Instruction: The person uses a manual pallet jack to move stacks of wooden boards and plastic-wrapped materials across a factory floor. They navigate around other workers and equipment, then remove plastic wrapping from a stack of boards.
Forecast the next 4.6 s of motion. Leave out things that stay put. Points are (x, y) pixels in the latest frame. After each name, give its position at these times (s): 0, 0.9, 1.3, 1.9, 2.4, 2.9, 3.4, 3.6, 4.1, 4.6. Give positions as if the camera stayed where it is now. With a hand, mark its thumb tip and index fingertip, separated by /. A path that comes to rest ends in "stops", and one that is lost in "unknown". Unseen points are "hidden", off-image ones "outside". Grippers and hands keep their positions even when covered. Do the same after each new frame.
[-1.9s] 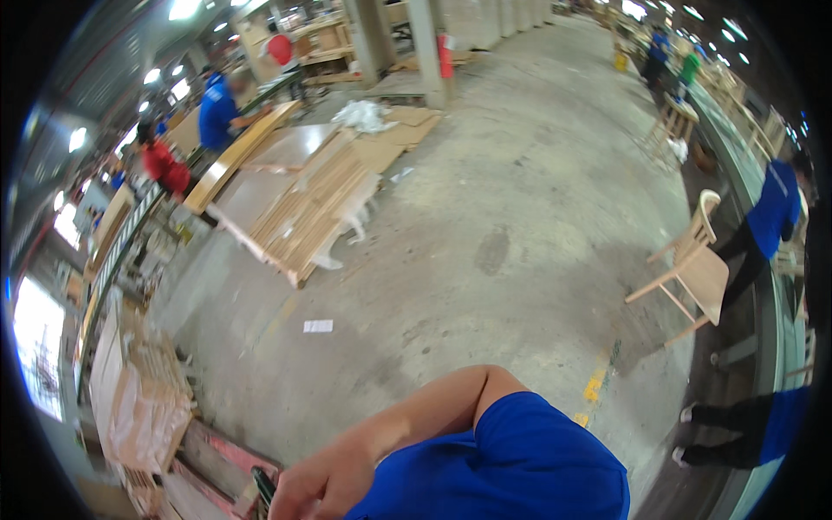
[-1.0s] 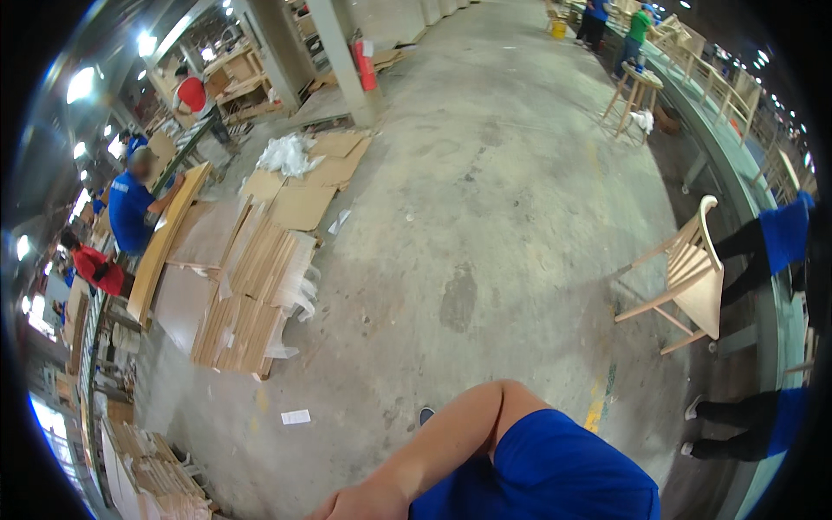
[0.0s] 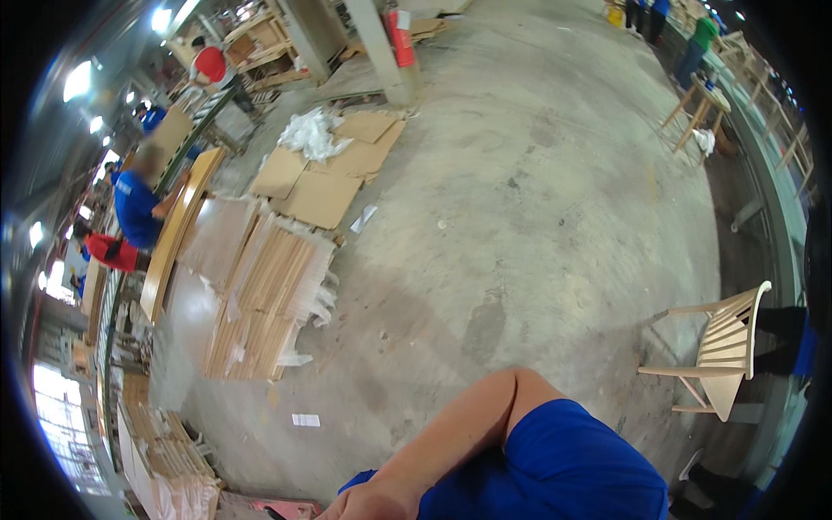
red pallet jack with green handle: (266, 508) (369, 348) (378, 342) (438, 205) (394, 282) (374, 299) (365, 285) (352, 276) (257, 179) (257, 179)
left hand: (394, 437)/(390, 440) (450, 310)/(444, 317) (445, 298)/(441, 306) (477, 219)/(470, 228) (332, 335)/(298, 363) (421, 485)/outside (439, 319)/(450, 364) (381, 284)/(401, 294) (263, 158)/(261, 161) (294, 133)/(287, 138)
right hand: outside (688, 121)/(686, 180) (625, 85)/(619, 91) (513, 42)/(517, 46) (465, 112)/(464, 116) (403, 126)/(404, 130) (347, 145)/(350, 152) (344, 146)/(346, 150) (382, 107)/(387, 109) (387, 93)/(391, 95)

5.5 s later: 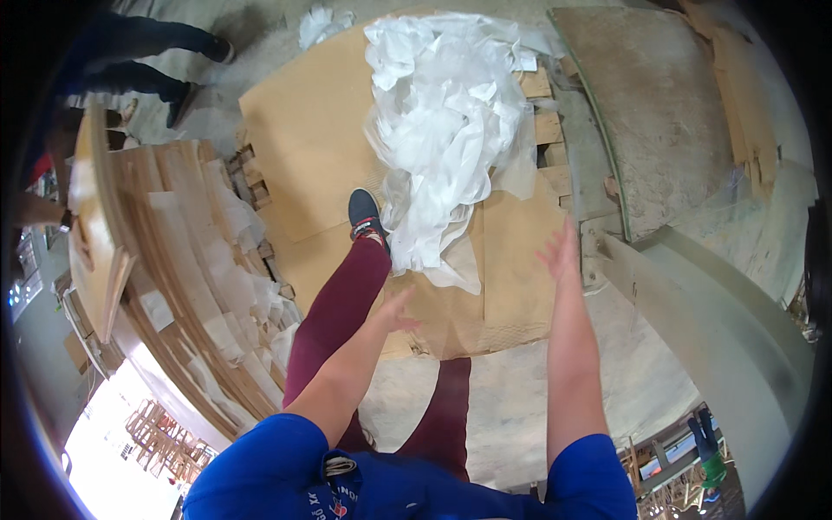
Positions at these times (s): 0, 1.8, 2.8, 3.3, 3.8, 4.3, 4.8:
large bundle of white foam wrap: (445, 136) (398, 193) (341, 175) outside outside (485, 61) (474, 35)
long strip of white foam wrap: hidden hidden hidden (179, 64) (179, 64) (310, 95) (255, 25)
left hand: (416, 285)/(395, 289) (357, 247)/(380, 232) (341, 224)/(351, 209) outside outside/(423, 10) (302, 138)/(304, 111) (365, 41)/(370, 32)
right hand: (567, 218)/(563, 224) (450, 52)/(450, 45) (322, 259)/(366, 178) outside (411, 56)/(442, 48) (512, 51)/(515, 60) (505, 43)/(509, 54)

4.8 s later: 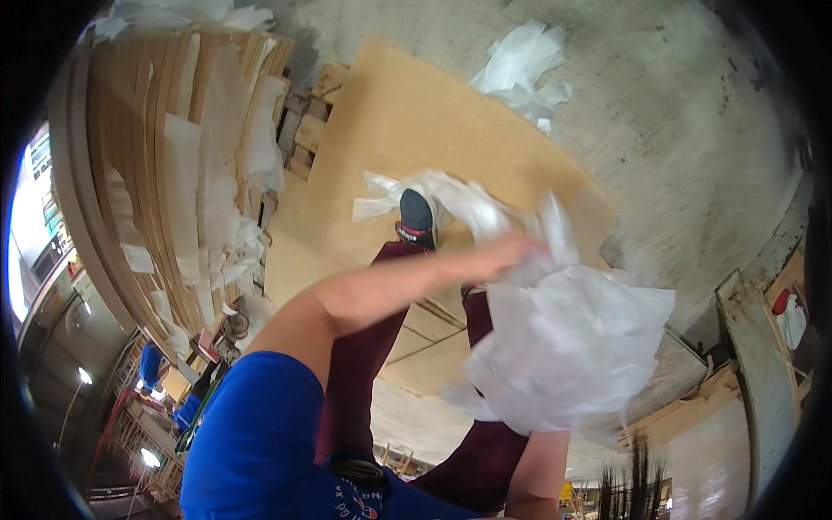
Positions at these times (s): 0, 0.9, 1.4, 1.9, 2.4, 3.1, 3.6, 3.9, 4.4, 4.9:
large bundle of white foam wrap: (569, 344) (588, 385) (520, 388) (700, 462) hidden hidden hidden hidden hidden hidden
long strip of white foam wrap: (468, 208) (499, 249) hidden hidden hidden hidden hidden hidden hidden hidden
small crumpled piece of white foam wrap: (524, 71) (572, 116) hidden hidden hidden hidden hidden hidden hidden hidden
left hand: (524, 266)/(541, 251) (554, 125)/(562, 114) (487, 393)/(485, 405) (678, 483)/(665, 456) unknown
right hand: (560, 386)/(561, 371) (546, 387)/(543, 376) (532, 399)/(538, 378) (614, 507)/(669, 453) unknown

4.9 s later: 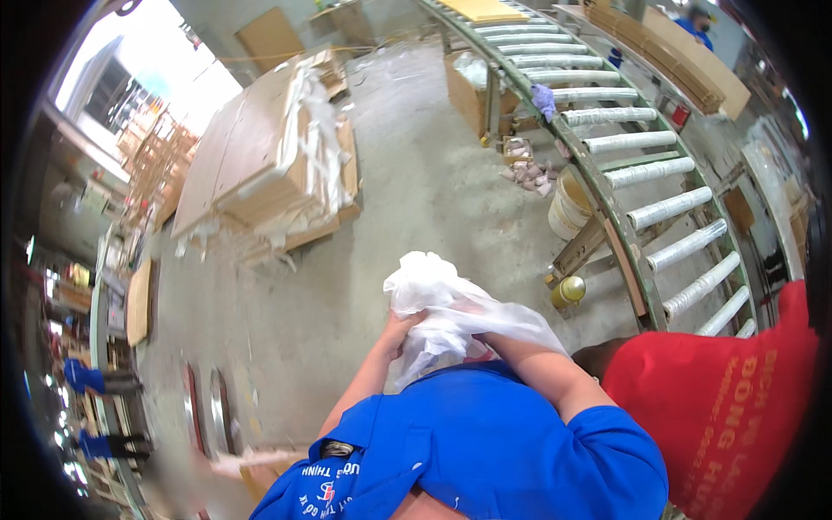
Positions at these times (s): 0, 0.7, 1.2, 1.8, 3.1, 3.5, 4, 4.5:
large bundle of white foam wrap: (442, 312) (346, 173) (348, 58) (460, 59) (470, 67) (471, 72) (468, 72) (471, 91)
left hand: (425, 310)/(409, 290) (318, 167)/(305, 172) (344, 52)/(327, 57) (440, 63)/(442, 68) (437, 76)/(438, 81) (463, 77)/(465, 79) (457, 68)/(459, 68) (426, 84)/(428, 84)
right hand: (431, 290)/(422, 289) (435, 144)/(435, 149) (488, 103)/(489, 107) (454, 59)/(456, 64) (461, 73)/(463, 75) (460, 76)/(460, 78) (476, 80)/(479, 80) (464, 93)/(468, 97)

